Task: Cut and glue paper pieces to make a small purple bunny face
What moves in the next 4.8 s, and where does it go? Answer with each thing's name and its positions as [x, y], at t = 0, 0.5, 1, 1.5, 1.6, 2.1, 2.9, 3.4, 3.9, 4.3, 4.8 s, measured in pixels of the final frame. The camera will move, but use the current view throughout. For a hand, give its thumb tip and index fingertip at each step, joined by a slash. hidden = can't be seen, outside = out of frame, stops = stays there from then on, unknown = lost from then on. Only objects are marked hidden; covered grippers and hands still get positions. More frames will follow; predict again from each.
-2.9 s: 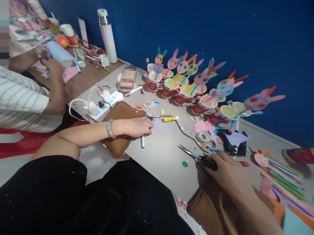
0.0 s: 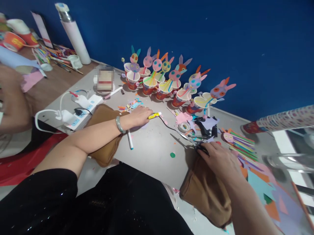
black-handled scissors: [195, 145] [193, 144] [190, 141] hidden hidden hidden [193, 147] stops
yellow glue pen: [155, 116] [156, 117] [155, 118] [154, 120] [159, 115] [163, 129] [161, 148] [161, 150] [163, 146] [181, 131] [176, 130]
purple paper oval: [143, 124] [143, 124] [143, 124] [143, 124] [143, 124] [152, 128] [160, 137] [164, 134] [160, 133] stops
left hand: [147, 118]/[149, 117] [152, 120]/[150, 119] [141, 120]/[143, 121] [142, 120]/[142, 122] [142, 120]/[142, 122] [149, 126]/[153, 127] [157, 132]/[163, 132] [155, 140]/[152, 142] [151, 147]/[156, 144] [151, 151]/[156, 145] [153, 152]/[158, 143]
right hand: [201, 147]/[201, 147] [199, 146]/[200, 149] [192, 141]/[193, 140] [158, 121]/[153, 117] [155, 121]/[151, 119] [163, 130]/[163, 130] [161, 147]/[159, 145] [162, 149]/[159, 148] [163, 146]/[160, 144] [176, 131]/[175, 129] [174, 128]/[177, 128]

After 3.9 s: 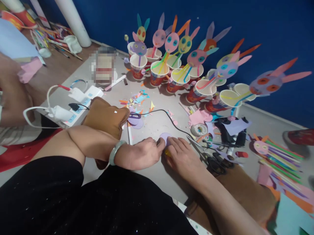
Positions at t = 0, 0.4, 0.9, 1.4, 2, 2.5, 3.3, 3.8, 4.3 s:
yellow glue pen: [168, 152] [193, 140] [186, 136] [173, 137] [168, 137] [169, 134] [174, 134] [186, 129] [178, 136]
right hand: [168, 151]/[165, 148] [187, 140]/[186, 136] [184, 134]/[188, 134] [169, 138]/[172, 134] [166, 139]/[165, 134] [166, 136]/[165, 133] [168, 136]/[168, 132] [181, 127]/[180, 130] [172, 136]/[174, 134]

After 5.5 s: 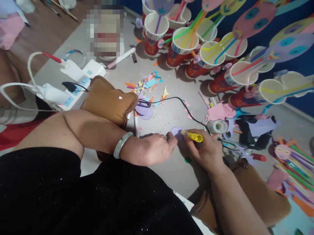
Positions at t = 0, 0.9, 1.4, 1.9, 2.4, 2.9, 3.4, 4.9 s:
yellow glue pen: [193, 136] [191, 139] [190, 139] [230, 129] [194, 134] [194, 136] [199, 138] [204, 128]
right hand: [185, 136]/[185, 133] [184, 138]/[185, 135] [183, 138]/[184, 136] [225, 124]/[221, 128] [186, 134]/[188, 131] [185, 135]/[187, 132] [188, 135]/[191, 134] [198, 125]/[197, 124]

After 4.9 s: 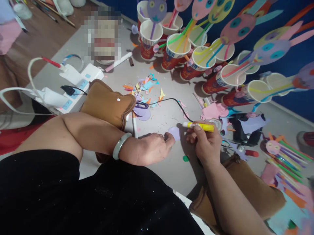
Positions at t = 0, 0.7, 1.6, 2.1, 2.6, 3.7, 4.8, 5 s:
yellow glue pen: [199, 127] [183, 134] [194, 132] [192, 134] [184, 136] [206, 123] [195, 115] [195, 115]
left hand: [162, 148]/[166, 140] [162, 147]/[168, 138] [161, 148]/[165, 139] [161, 148]/[167, 138] [162, 149]/[168, 137] [161, 149]/[166, 142] [158, 165]/[173, 149] [158, 165]/[170, 152]
right hand: [194, 124]/[193, 124] [176, 134]/[177, 129] [185, 132]/[185, 127] [182, 133]/[183, 129] [177, 135]/[178, 130] [202, 125]/[209, 120] [173, 127]/[175, 127] [147, 132]/[147, 134]

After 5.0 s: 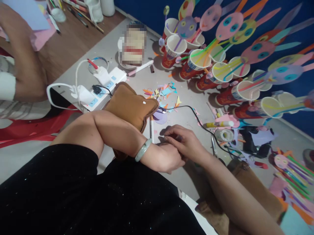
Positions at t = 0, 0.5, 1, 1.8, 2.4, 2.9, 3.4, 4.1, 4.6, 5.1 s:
tiny pink paper circle: hidden hidden hidden [175, 125] [195, 135] [187, 139] [185, 138] stops
right hand: [166, 136]/[165, 137] [158, 131]/[157, 130] [157, 130]/[156, 131] [177, 126]/[178, 130] [194, 134]/[195, 137] [188, 137]/[189, 141] [185, 136]/[187, 140] [186, 136]/[188, 140] [191, 138]/[194, 138] [191, 145]/[184, 135]

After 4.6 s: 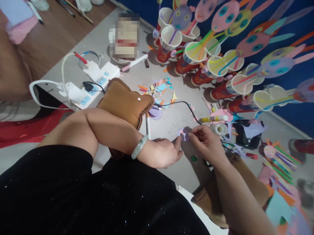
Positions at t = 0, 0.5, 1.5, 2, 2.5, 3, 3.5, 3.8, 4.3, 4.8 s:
tiny pink paper circle: hidden hidden hidden hidden [167, 126] [199, 130] [193, 134] [188, 134] stops
left hand: [167, 162]/[183, 149] [169, 164]/[182, 149] [164, 166]/[181, 152] [164, 163]/[177, 152] unknown
right hand: [187, 133]/[190, 133] [187, 139]/[181, 130] [153, 128]/[150, 129] [153, 128]/[151, 130] [169, 128]/[168, 130] [197, 130]/[201, 124] [193, 132]/[192, 134] [189, 134]/[187, 136] stops

